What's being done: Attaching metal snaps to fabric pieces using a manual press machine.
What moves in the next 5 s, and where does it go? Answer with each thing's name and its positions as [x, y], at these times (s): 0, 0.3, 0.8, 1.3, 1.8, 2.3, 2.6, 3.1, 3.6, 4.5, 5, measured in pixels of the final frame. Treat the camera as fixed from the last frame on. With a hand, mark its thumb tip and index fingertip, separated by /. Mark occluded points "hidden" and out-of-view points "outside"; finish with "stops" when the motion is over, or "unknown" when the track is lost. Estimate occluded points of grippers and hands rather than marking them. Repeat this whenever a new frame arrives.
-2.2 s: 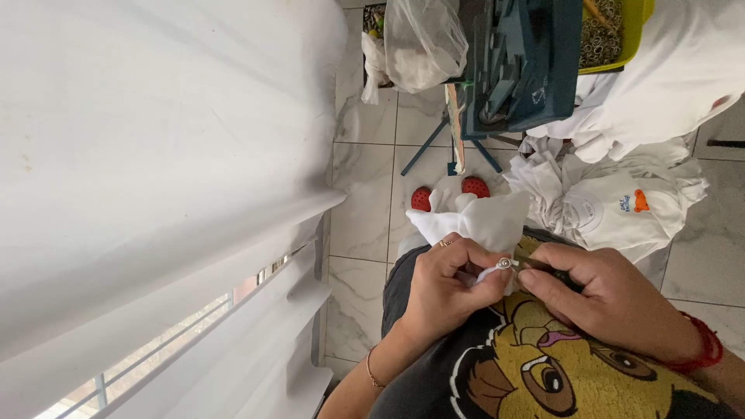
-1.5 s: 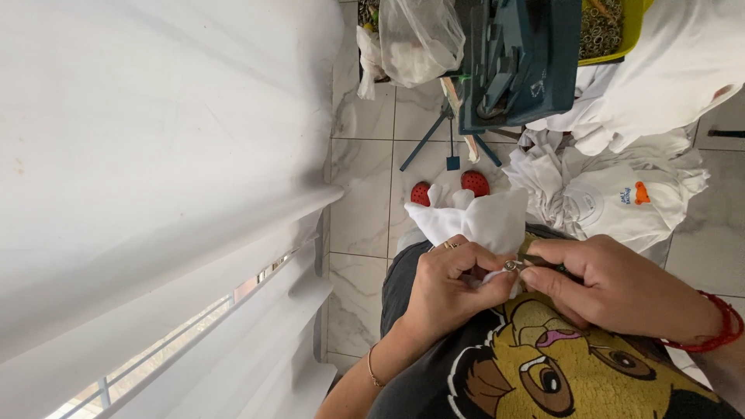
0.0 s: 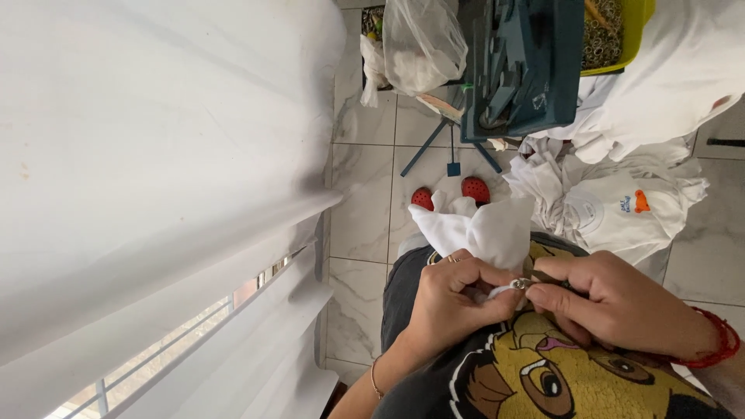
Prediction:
small green-handled pliers: [552, 280] [552, 280] [552, 282] [552, 286] [550, 287] [556, 293] [565, 303] [561, 287] [573, 289] [554, 286] [585, 285]
left hand: [518, 292]/[510, 282] [516, 289]/[509, 281] [516, 287]/[507, 279] [520, 292]/[513, 286] [521, 292]/[512, 291] [524, 298]/[515, 293] [524, 295]/[519, 299] [528, 292]/[522, 286] [524, 289]/[512, 295] [516, 276]/[508, 292] [523, 279]/[520, 279]
right hand: [526, 292]/[558, 320] [530, 291]/[558, 320] [533, 294]/[558, 318] [532, 296]/[569, 320] [532, 300]/[571, 320] [528, 304]/[573, 318] [539, 310]/[566, 318] [539, 298]/[549, 316] [546, 295]/[569, 306] [542, 296]/[551, 315] [548, 289]/[558, 303]

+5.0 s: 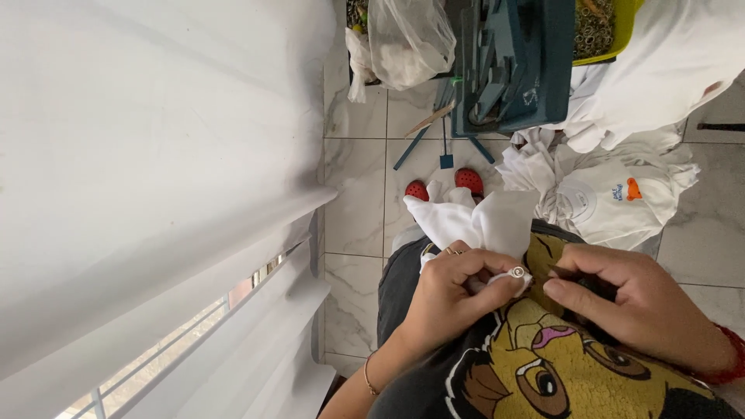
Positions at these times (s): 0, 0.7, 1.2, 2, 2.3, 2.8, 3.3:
white baby garment with snaps: [482, 226] [482, 223] [488, 224] [490, 231] [492, 230] [486, 215] [508, 201]
small green-handled pliers: [582, 280] [567, 271] [567, 266] [570, 288] [569, 289] [551, 262] [578, 238]
left hand: [519, 278]/[516, 277] [516, 280]/[515, 271] [501, 272]/[487, 253] [489, 278]/[482, 277] [492, 276]/[480, 277] [496, 263]/[480, 253] [504, 249]/[492, 235]
right hand: [545, 286]/[554, 299] [530, 275]/[522, 265] [518, 297]/[515, 246] [518, 283]/[514, 276] [514, 285]/[511, 275] [499, 279]/[492, 240] [526, 257]/[528, 221]

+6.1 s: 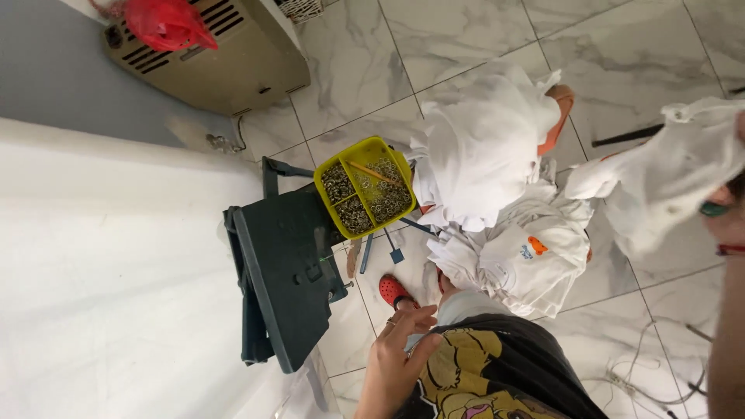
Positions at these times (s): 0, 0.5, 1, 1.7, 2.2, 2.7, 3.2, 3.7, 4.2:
white baby garment with snaps: [658, 172] [491, 135] stops
small green-handled pliers: [722, 200] [544, 125] [527, 254] [325, 222] hidden hidden hidden hidden hidden
white baby garment with orange print: [530, 256] [530, 256] [530, 256] [530, 256] [530, 256] [530, 256] [530, 256] [530, 256] [470, 311]
left hand: [436, 333]/[433, 311] [446, 326]/[445, 305] [447, 330]/[435, 337] [359, 366]/[329, 331] [332, 379]/[322, 394] [403, 346]/[403, 342] [432, 327]/[432, 326] [427, 332]/[430, 331] [465, 370]/[456, 297]
right hand: [741, 124]/[721, 165] [524, 99]/[517, 95] [520, 226]/[516, 228] [317, 224]/[321, 219] [329, 235]/[326, 232] [439, 253]/[433, 253] [507, 287]/[510, 281] [527, 286]/[533, 294] [512, 317]/[515, 315]

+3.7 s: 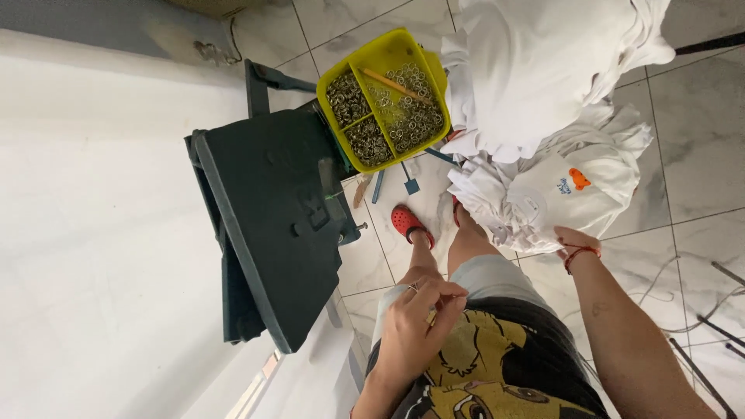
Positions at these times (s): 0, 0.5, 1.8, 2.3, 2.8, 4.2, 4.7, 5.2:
white baby garment with orange print: [568, 194] [506, 268] [334, 340] [316, 351] [331, 356] [340, 329] [318, 331] [331, 327]
left hand: [457, 295]/[461, 293] [497, 333]/[495, 253] [348, 343]/[346, 328] [344, 369]/[349, 341] [354, 379]/[351, 376] [340, 333]/[347, 329] [334, 338]/[342, 332] [333, 327]/[343, 326]
right hand: [559, 227]/[563, 235] [553, 272]/[559, 271] [373, 210]/[373, 207] [337, 157]/[348, 157] [338, 228]/[327, 220] [394, 119]/[407, 115] [406, 120]/[414, 127] [375, 175]/[373, 184]

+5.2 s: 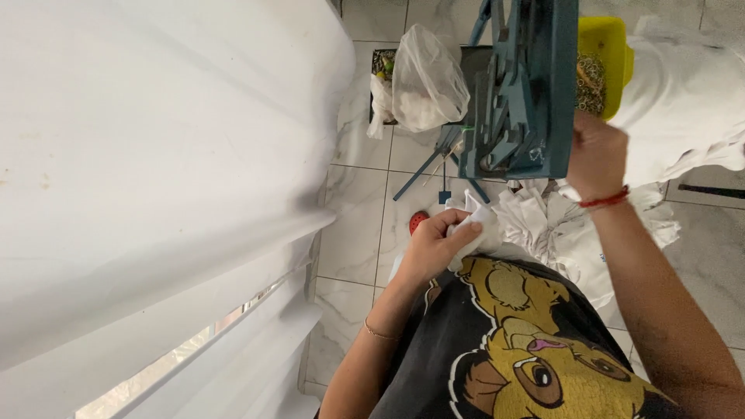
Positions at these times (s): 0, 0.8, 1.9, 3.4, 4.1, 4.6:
white baby garment with orange print: [475, 226] [457, 201] [450, 182] [476, 208] [466, 215] [465, 210]
left hand: [479, 225]/[479, 232] [468, 207]/[472, 210] [460, 175]/[456, 180] [472, 196]/[466, 216] [469, 202]/[473, 216] [469, 212]/[467, 219]
right hand: [558, 119]/[548, 128] [483, 183]/[488, 173] [478, 172]/[486, 156] [541, 37]/[552, 45] [519, 79]/[534, 86] [491, 123]/[503, 132]

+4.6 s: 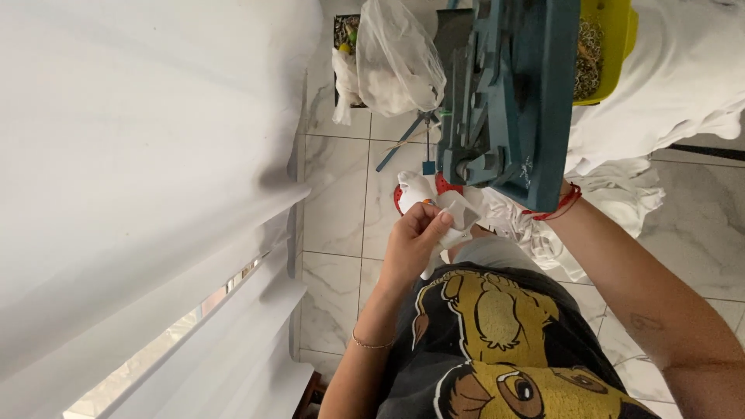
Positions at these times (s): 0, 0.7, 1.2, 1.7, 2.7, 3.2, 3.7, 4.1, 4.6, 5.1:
white baby garment with orange print: [445, 212] [461, 211] [451, 213] [458, 217] [439, 217] [454, 203] [446, 188] [447, 175] [445, 182] [456, 212]
left hand: [449, 216]/[446, 220] [454, 210]/[449, 221] [449, 210]/[449, 218] [454, 216]/[455, 223] [445, 209]/[446, 205] [439, 191]/[441, 187] [439, 164]/[436, 169] [433, 156]/[432, 161] [439, 169]/[434, 171] [458, 216]/[457, 215]
right hand: [473, 113]/[486, 122] [547, 47]/[556, 44] [570, 67]/[566, 61] [563, 68]/[562, 70] [451, 152]/[445, 149] [473, 189]/[469, 183] [461, 155]/[454, 147] [462, 146]/[466, 146] [465, 160]/[479, 159] [477, 239]/[488, 230]

